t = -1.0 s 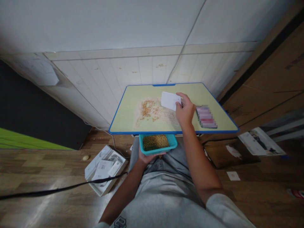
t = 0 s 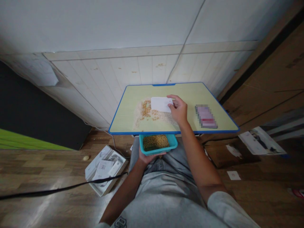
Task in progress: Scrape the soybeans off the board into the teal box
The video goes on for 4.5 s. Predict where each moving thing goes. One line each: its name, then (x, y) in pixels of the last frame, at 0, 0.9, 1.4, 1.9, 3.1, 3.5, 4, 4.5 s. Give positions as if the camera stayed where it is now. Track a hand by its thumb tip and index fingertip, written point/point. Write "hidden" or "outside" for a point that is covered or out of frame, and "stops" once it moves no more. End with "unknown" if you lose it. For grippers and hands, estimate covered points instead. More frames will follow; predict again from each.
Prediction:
white rectangular scraper: (161, 104) (161, 109) (163, 111) (164, 112) (158, 119) (157, 122) (156, 124) (153, 119)
teal plastic box: (158, 143) (158, 144) (158, 144) (158, 143) (156, 143) (154, 142) (153, 143) (151, 142)
right hand: (167, 106)/(165, 98) (168, 109)/(164, 102) (170, 112)/(168, 105) (171, 115)/(169, 107) (166, 120)/(164, 114) (163, 122)/(163, 116) (162, 123)/(162, 118) (161, 120)/(159, 114)

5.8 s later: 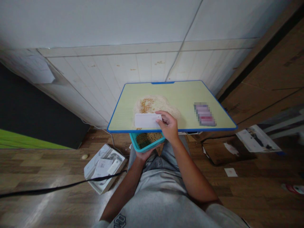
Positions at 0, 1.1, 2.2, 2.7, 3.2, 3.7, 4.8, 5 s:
white rectangular scraper: (148, 121) (147, 122) (143, 123) (159, 115) (170, 112) (170, 114) (166, 119) (163, 122)
right hand: (155, 120)/(153, 114) (154, 121)/(153, 116) (150, 122)/(147, 116) (165, 116)/(167, 111) (175, 116)/(178, 109) (175, 117)/(176, 110) (173, 120)/(173, 113) (170, 122)/(169, 115)

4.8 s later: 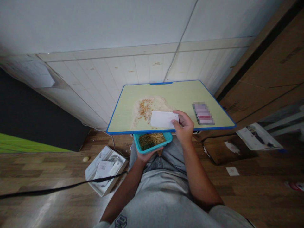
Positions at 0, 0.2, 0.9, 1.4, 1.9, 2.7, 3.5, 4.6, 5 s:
white rectangular scraper: (164, 120) (161, 122) (163, 118) (159, 121) (160, 118) (157, 121) (156, 123) (159, 117) (162, 114)
right hand: (171, 120)/(171, 113) (168, 122)/(167, 115) (170, 118)/(170, 113) (165, 121)/(165, 115) (167, 119)/(167, 113) (164, 122)/(162, 116) (163, 122)/(161, 117) (165, 120)/(165, 113) (167, 118)/(168, 110)

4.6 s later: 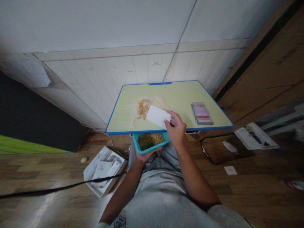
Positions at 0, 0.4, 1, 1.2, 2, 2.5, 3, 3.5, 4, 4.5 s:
white rectangular scraper: (158, 117) (161, 114) (164, 112) (164, 109) (157, 107) (161, 97) (155, 93) (154, 101) (150, 95) (148, 97)
right hand: (164, 120)/(164, 113) (166, 118)/(167, 111) (168, 117)/(171, 109) (168, 113)/(172, 105) (161, 109)/(159, 99) (166, 100)/(163, 90) (161, 97)/(160, 89) (160, 103)/(158, 96) (157, 97)/(155, 90) (154, 98)/(154, 92)

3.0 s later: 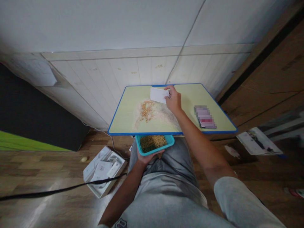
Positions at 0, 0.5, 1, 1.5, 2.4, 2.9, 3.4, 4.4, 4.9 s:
white rectangular scraper: (159, 95) (157, 103) (153, 97) (151, 99) (157, 101) (151, 99) (153, 104) (158, 101) (152, 109)
pile of yellow soybeans: (146, 111) (146, 112) (146, 112) (146, 112) (147, 114) (148, 115) (147, 115) (148, 117) (148, 118)
right hand: (165, 99)/(163, 91) (163, 105)/(162, 98) (161, 99)/(158, 92) (157, 100)/(157, 94) (164, 102)/(164, 95) (156, 101)/(157, 95) (160, 104)/(160, 98) (164, 101)/(163, 97) (160, 109)/(152, 104)

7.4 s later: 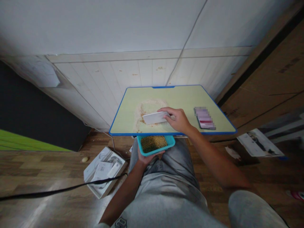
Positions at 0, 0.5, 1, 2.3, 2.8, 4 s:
white rectangular scraper: (155, 118) (163, 114) (164, 115) (168, 122) (169, 124) (159, 126)
right hand: (163, 118)/(155, 113) (170, 114)/(163, 109) (171, 116)/(165, 110) (174, 122)/(170, 118) (174, 123)/(172, 120) (165, 127)/(162, 120)

